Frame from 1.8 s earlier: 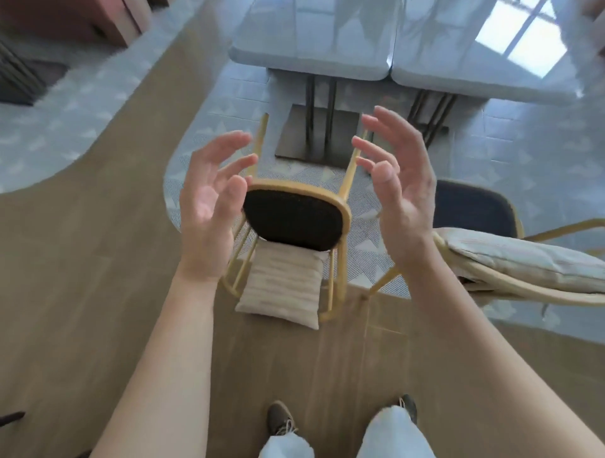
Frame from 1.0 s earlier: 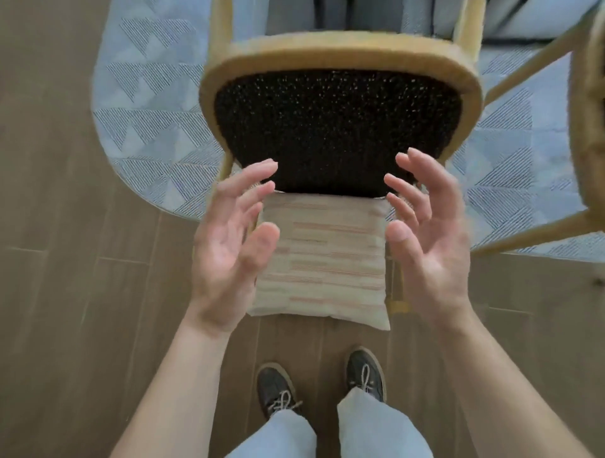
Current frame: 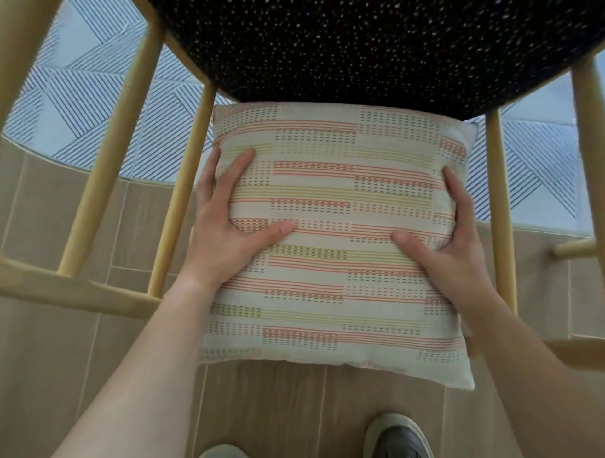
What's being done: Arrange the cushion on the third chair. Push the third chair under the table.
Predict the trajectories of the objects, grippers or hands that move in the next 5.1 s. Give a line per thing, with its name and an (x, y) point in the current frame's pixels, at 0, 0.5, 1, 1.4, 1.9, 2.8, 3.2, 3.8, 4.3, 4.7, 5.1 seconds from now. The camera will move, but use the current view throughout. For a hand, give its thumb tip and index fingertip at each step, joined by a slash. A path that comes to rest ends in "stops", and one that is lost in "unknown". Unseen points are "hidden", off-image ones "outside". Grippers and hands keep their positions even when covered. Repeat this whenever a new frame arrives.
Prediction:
wooden armchair with striped cushion: (345, 113) (345, 104) outside hidden hidden hidden hidden hidden hidden hidden hidden
left hand: (295, 228)/(255, 149) (287, 211)/(230, 132) unknown
right hand: (395, 237)/(446, 170) (393, 232)/(444, 169) outside unknown

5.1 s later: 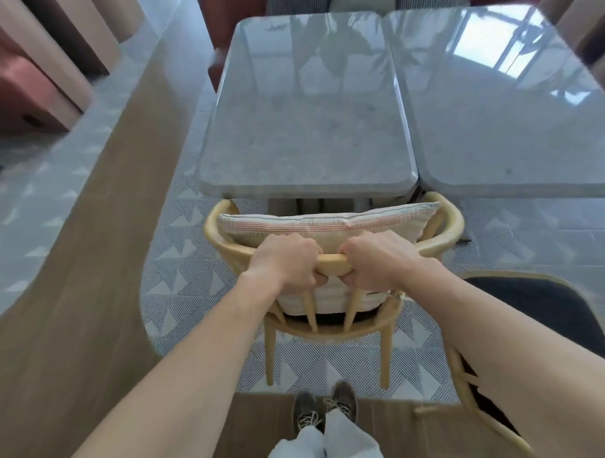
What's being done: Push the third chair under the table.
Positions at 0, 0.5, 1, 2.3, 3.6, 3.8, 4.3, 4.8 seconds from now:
wooden armchair with striped cushion: (331, 255) (320, 248) (310, 264) (299, 285) (309, 284) (304, 283) (302, 285) (303, 295)
left hand: (318, 273)/(312, 271) (312, 297)/(305, 295) (291, 322)/(283, 316) (281, 361)/(273, 355) (291, 364)/(283, 358) (288, 366)/(279, 358) (294, 376)/(286, 359) outside/(324, 393)
right hand: (340, 273)/(347, 270) (329, 296)/(335, 294) (305, 325)/(311, 320) (297, 363)/(300, 361) (307, 366)/(311, 361) (303, 366)/(307, 362) (282, 385)/(294, 353) outside/(523, 432)

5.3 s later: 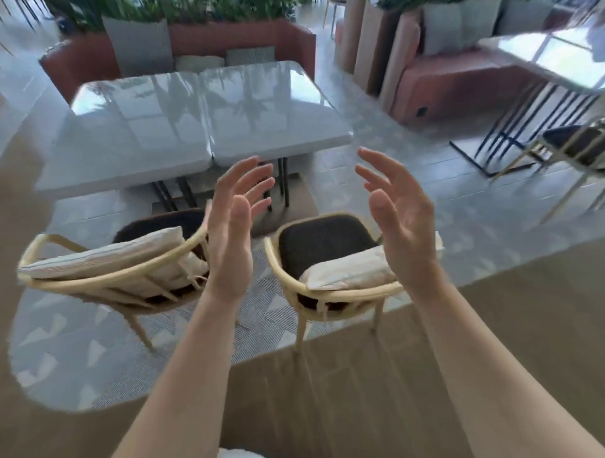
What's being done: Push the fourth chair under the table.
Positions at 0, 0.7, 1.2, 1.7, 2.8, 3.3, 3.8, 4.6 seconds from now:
wooden armchair with striped cushion: (336, 264) (336, 264) (336, 264) (338, 265) (308, 239) (302, 226) (303, 222) (291, 226)
left hand: (245, 189)/(260, 157) (470, 124)/(448, 107) (404, 218)/(392, 222) (391, 299)/(377, 290) (328, 246)/(324, 245) (315, 228)/(311, 228) (316, 223)/(314, 221) (302, 234)/(298, 231)
right hand: (377, 181)/(363, 154) (565, 125)/(508, 116) (455, 208)/(433, 207) (384, 284)/(390, 287) (336, 245)/(337, 243) (323, 228)/(324, 225) (324, 222)/(326, 220) (311, 232)/(312, 231)

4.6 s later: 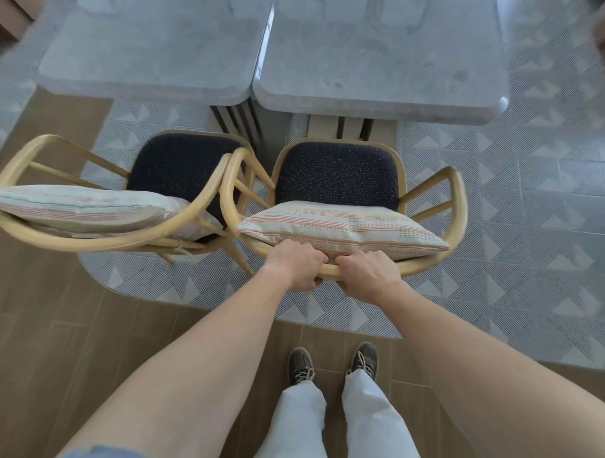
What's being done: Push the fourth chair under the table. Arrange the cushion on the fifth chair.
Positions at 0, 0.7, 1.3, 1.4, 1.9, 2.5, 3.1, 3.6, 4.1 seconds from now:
wooden armchair with striped cushion: (338, 210) (357, 218) (357, 211) (357, 213) (355, 221) (333, 229) (333, 229) hidden hidden
left hand: (322, 274)/(317, 268) (348, 282)/(343, 276) (346, 274)/(341, 267) (349, 280)/(344, 270) (347, 290)/(341, 282) (289, 211)/(284, 187) unknown
right hand: (336, 275)/(340, 270) (362, 282)/(367, 278) (360, 275)/(365, 271) (362, 280)/(367, 275) (361, 292)/(365, 287) (348, 217)/(344, 193) unknown

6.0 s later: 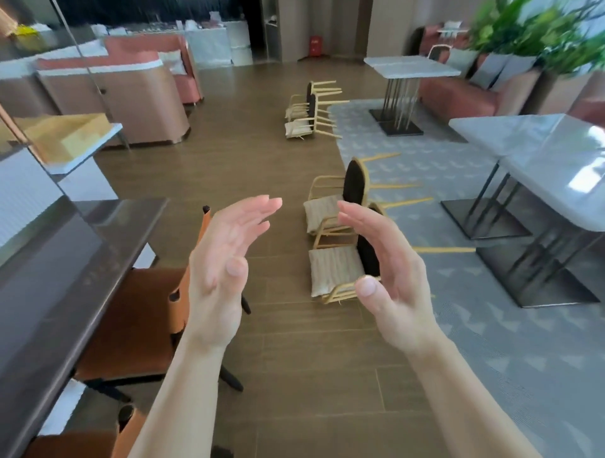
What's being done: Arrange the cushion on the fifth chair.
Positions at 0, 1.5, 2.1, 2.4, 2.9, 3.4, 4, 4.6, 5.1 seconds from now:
wooden armchair with striped cushion: (354, 264) (354, 264) (354, 264) (354, 264) (354, 264) (354, 264) (363, 266) (370, 231) (387, 231)
left hand: (236, 244)/(267, 195) (316, 68)/(334, 71) (336, 65)/(353, 69) (337, 83)/(352, 87) (341, 178)/(353, 185) (342, 251)/(352, 250) (339, 255)/(349, 248) (353, 200)/(360, 207) (380, 193)/(379, 204)
right hand: (359, 258)/(346, 205) (336, 91)/(361, 96) (351, 85)/(374, 90) (340, 102)/(360, 109) (344, 189)/(357, 197) (340, 263)/(354, 271) (344, 273)/(357, 284) (355, 223)/(366, 238) (383, 204)/(383, 226)

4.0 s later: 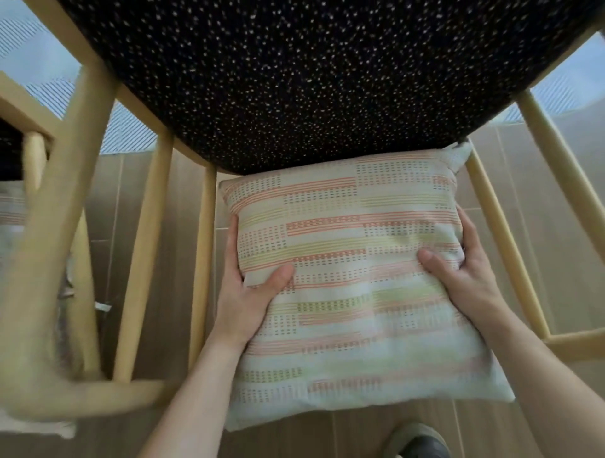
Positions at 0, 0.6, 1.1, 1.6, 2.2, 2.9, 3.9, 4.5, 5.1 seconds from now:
wooden armchair with striped cushion: (340, 170) outside outside outside outside stops

